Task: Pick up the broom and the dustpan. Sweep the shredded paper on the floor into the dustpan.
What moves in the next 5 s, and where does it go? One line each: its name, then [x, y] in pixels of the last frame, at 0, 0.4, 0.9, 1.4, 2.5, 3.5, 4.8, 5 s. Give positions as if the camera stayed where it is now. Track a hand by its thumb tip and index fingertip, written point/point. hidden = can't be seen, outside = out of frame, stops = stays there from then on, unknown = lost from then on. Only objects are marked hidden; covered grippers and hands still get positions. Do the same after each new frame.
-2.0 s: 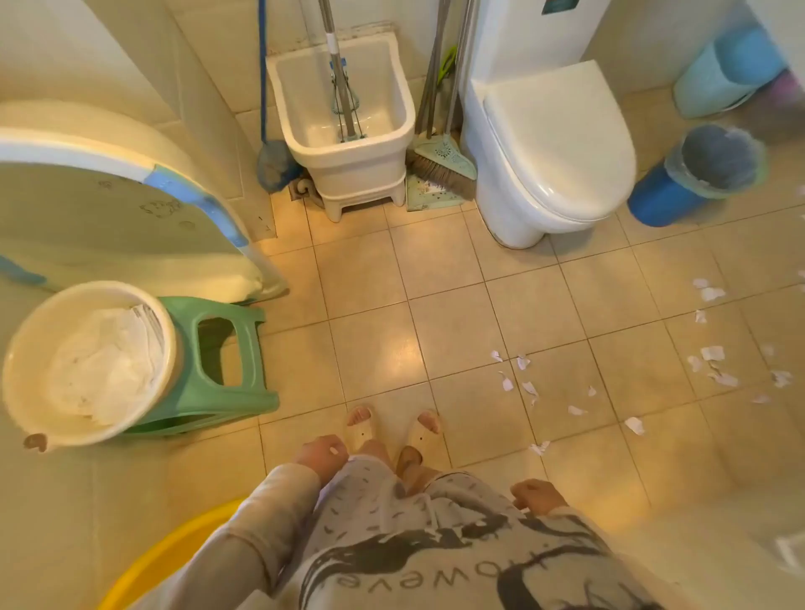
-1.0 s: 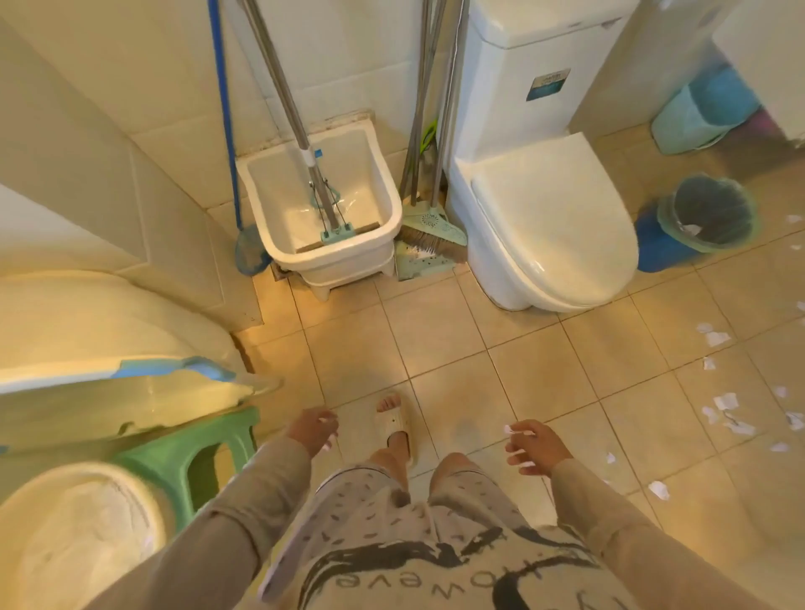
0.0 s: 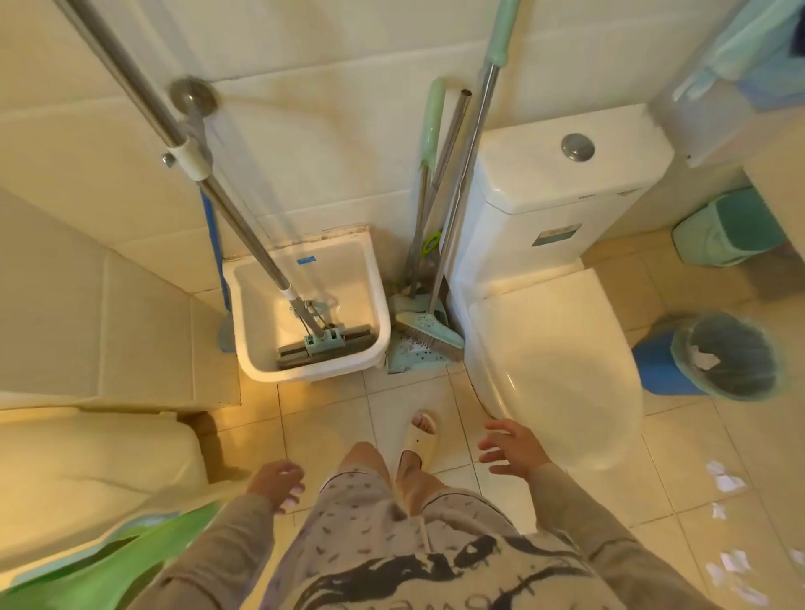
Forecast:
green-handled broom: [473, 145] [473, 145] [473, 145] [474, 162] [476, 317] [442, 513] outside outside
green long-handled dustpan: [415, 337] [415, 337] [415, 337] [415, 337] [432, 308] [394, 434] outside outside
left hand: [297, 477]/[300, 480] [334, 402]/[337, 407] [397, 179]/[399, 183] [418, 147]/[444, 117] [432, 234]/[431, 236] [455, 394]/[472, 378] [542, 586]/[547, 578] [563, 591]/[567, 581]
right hand: [488, 436]/[483, 429] [499, 419]/[493, 417] [475, 197]/[471, 201] [484, 122]/[471, 134] [492, 295]/[503, 291] [455, 539]/[444, 561] outside outside

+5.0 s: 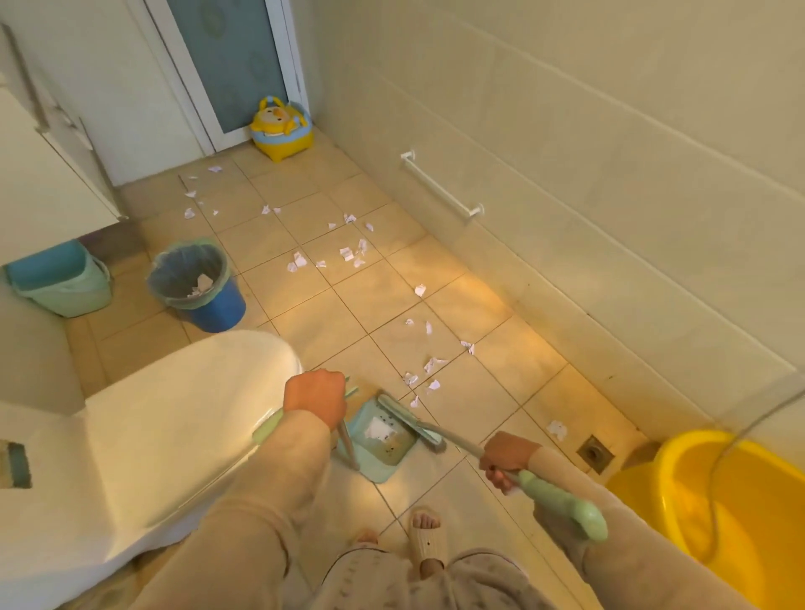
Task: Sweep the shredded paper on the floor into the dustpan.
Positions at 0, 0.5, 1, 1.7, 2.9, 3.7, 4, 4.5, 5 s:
green-handled broom: [481, 454] [477, 428] [509, 446] [478, 442] [499, 471] [575, 522] [642, 512] [663, 462] [645, 495]
green long-handled dustpan: [375, 436] [377, 431] [376, 434] [376, 425] [368, 434] [474, 418] [527, 411] [547, 394] [539, 391]
left hand: [333, 391]/[330, 387] [345, 412]/[335, 403] [342, 388]/[339, 389] [339, 388]/[338, 390] [335, 384]/[333, 383] [463, 385]/[449, 373] [518, 363]/[507, 353] [546, 350]/[546, 345] [546, 342]/[543, 342]
right hand: [490, 470]/[489, 477] [476, 445]/[477, 441] [528, 467]/[522, 455] [485, 468]/[482, 464] [511, 499]/[503, 476] [572, 549]/[578, 526] [637, 531]/[635, 518] [656, 482]/[659, 478] [652, 512]/[645, 500]

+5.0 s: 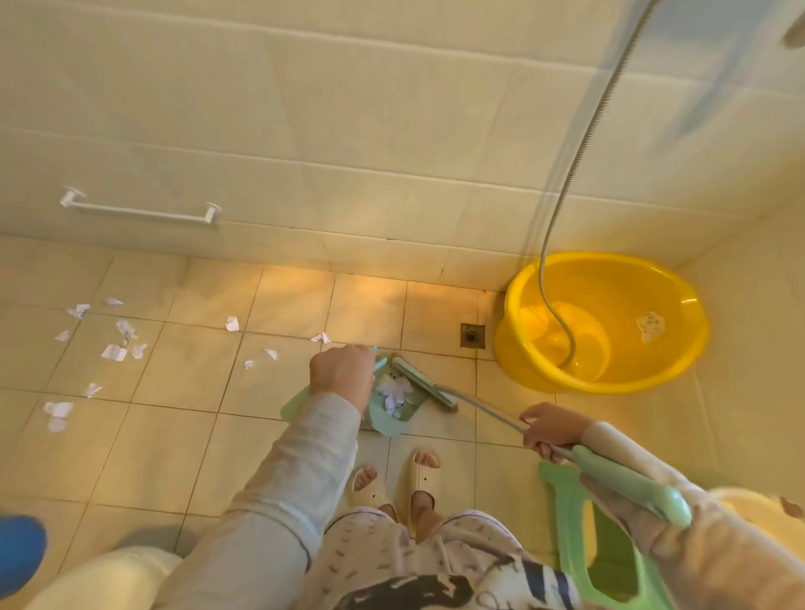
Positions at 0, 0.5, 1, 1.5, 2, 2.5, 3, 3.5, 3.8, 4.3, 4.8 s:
green-handled broom: [518, 426] [473, 381] [388, 292] [377, 288] [384, 288] [341, 275] [263, 216] [297, 220] [284, 210] [298, 239] [290, 237]
green long-handled dustpan: [390, 399] [349, 403] [309, 385] [312, 375] [310, 385] [290, 377] [258, 314] [257, 314] [255, 316] [254, 324] [256, 335]
white paper scrap: [249, 363] [249, 363] [249, 363] [249, 363] [249, 363] [249, 363] [249, 363] [249, 363] [234, 300] hidden hidden
left hand: [357, 367]/[355, 368] [301, 396]/[281, 394] [262, 400]/[250, 407] [255, 401]/[245, 408] [247, 401]/[238, 406] [220, 404]/[200, 420] [209, 355]/[190, 371] [198, 352]/[181, 369] [193, 356]/[178, 371] [196, 356]/[183, 367] [212, 367]/[199, 385]
right hand: [530, 445]/[521, 424] [484, 399]/[474, 375] [404, 299]/[400, 296] [390, 291]/[393, 290] [401, 295]/[402, 293] [360, 278]/[357, 276] [275, 221]/[274, 214] [314, 214]/[313, 211] [301, 205]/[304, 201] [315, 236]/[314, 232] [309, 240]/[309, 235]

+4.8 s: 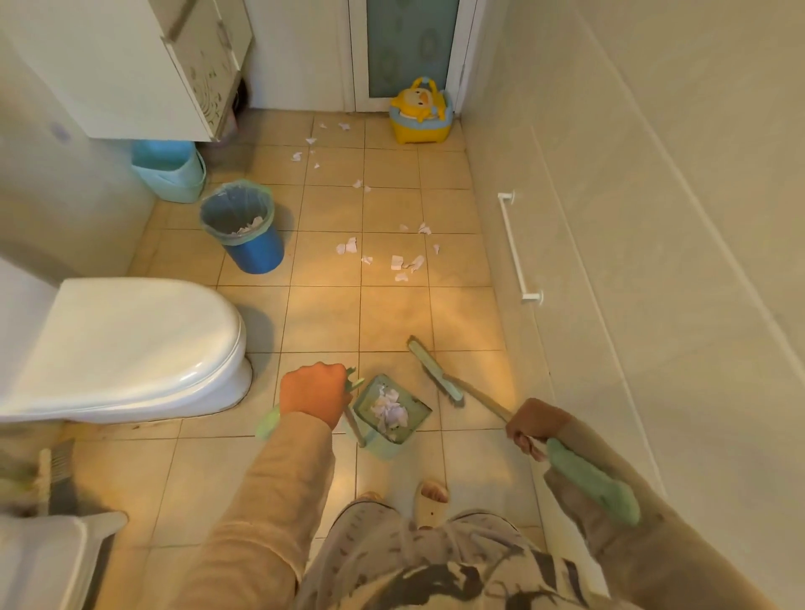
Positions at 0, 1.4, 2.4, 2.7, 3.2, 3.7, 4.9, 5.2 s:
green-handled broom: [507, 416] [527, 257] [473, 177] [479, 190] [498, 170] [480, 185] [437, 126] [418, 143]
green long-handled dustpan: [387, 413] [422, 230] [401, 181] [404, 182] [403, 186] [398, 181] [402, 162] [403, 159]
white paper scrap: [396, 263] [396, 263] [396, 263] [412, 178] hidden hidden hidden hidden
white paper scrap: [416, 263] [416, 263] [416, 262] [407, 279] hidden hidden hidden hidden
left hand: [347, 384]/[332, 376] [379, 222]/[357, 222] [373, 171]/[362, 171] [372, 169]/[360, 168] [370, 171]/[358, 170] [364, 165]/[353, 164] [373, 172]/[362, 175] [376, 167]/[364, 171]
right hand: [512, 438]/[516, 440] [534, 274]/[534, 271] [477, 190]/[480, 185] [488, 199]/[490, 194] [507, 178]/[507, 174] [489, 197]/[491, 191] [446, 129]/[446, 125] [431, 145]/[429, 152]

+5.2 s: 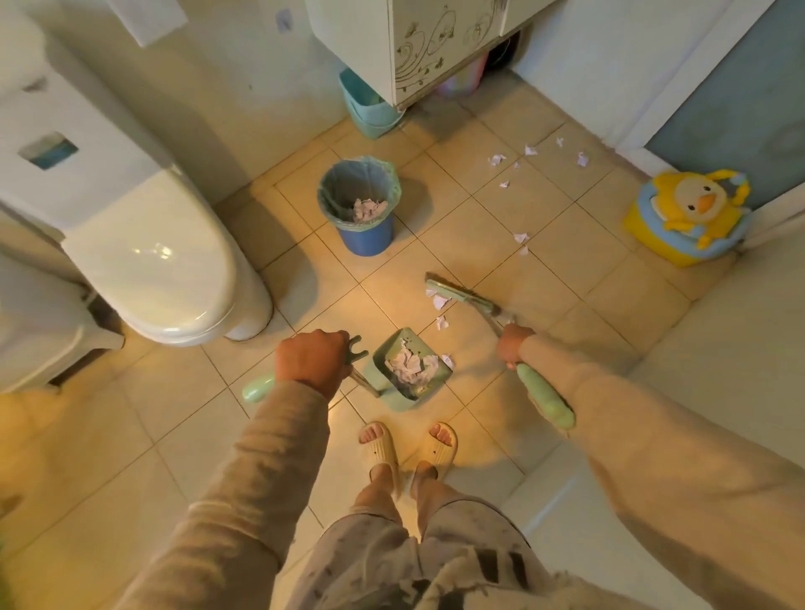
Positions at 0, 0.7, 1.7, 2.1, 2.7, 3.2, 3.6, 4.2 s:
green-handled broom: [501, 333] [532, 399] [474, 456] [530, 456] [627, 405] [610, 396] [591, 405] [568, 395]
green long-handled dustpan: [405, 369] [401, 371] [366, 365] [396, 357] [494, 342] [480, 336] [474, 339] [465, 340]
white paper scrap: [529, 347] [529, 347] [529, 347] [529, 347] [529, 347] [529, 347] [506, 351] hidden
left hand: [349, 356]/[340, 345] [346, 343]/[339, 327] [339, 315]/[336, 298] [381, 293]/[376, 273] [451, 298]/[437, 280] [443, 298]/[433, 282] [441, 293]/[433, 278] [439, 292]/[433, 277]
right hand: [506, 356]/[508, 353] [549, 417]/[545, 414] [477, 476]/[478, 475] [527, 480]/[528, 480] [627, 435]/[627, 437] [607, 420]/[609, 422] [593, 428]/[596, 426] [568, 418]/[568, 422]

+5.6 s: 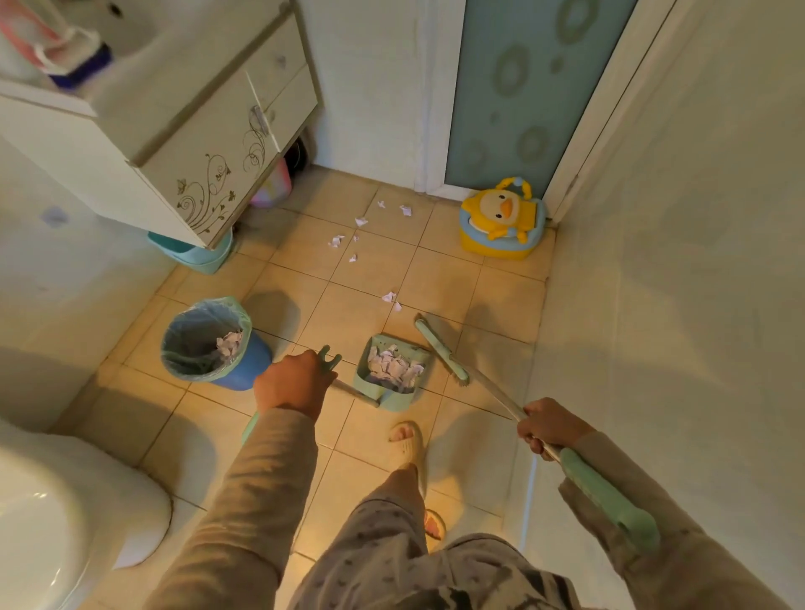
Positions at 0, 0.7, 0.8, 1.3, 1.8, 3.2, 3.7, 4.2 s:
green-handled broom: [516, 410] [506, 275] [502, 259] [471, 182] [486, 186] [452, 118] [397, 115] [426, 145]
green long-handled dustpan: [389, 371] [393, 284] [396, 275] [418, 244] [417, 240] [389, 159] [372, 141] [365, 146]
left hand: [335, 365]/[311, 364] [351, 270]/[330, 271] [354, 265]/[335, 267] [375, 248]/[360, 253] [370, 247]/[357, 251] [347, 163]/[333, 172] [344, 149]/[331, 158] [334, 148]/[325, 156]
right hand: [527, 434]/[528, 431] [517, 294]/[516, 287] [513, 275]/[511, 269] [485, 192]/[485, 181] [500, 189]/[500, 184] [467, 125]/[464, 114] [408, 117]/[404, 121] [438, 141]/[434, 149]

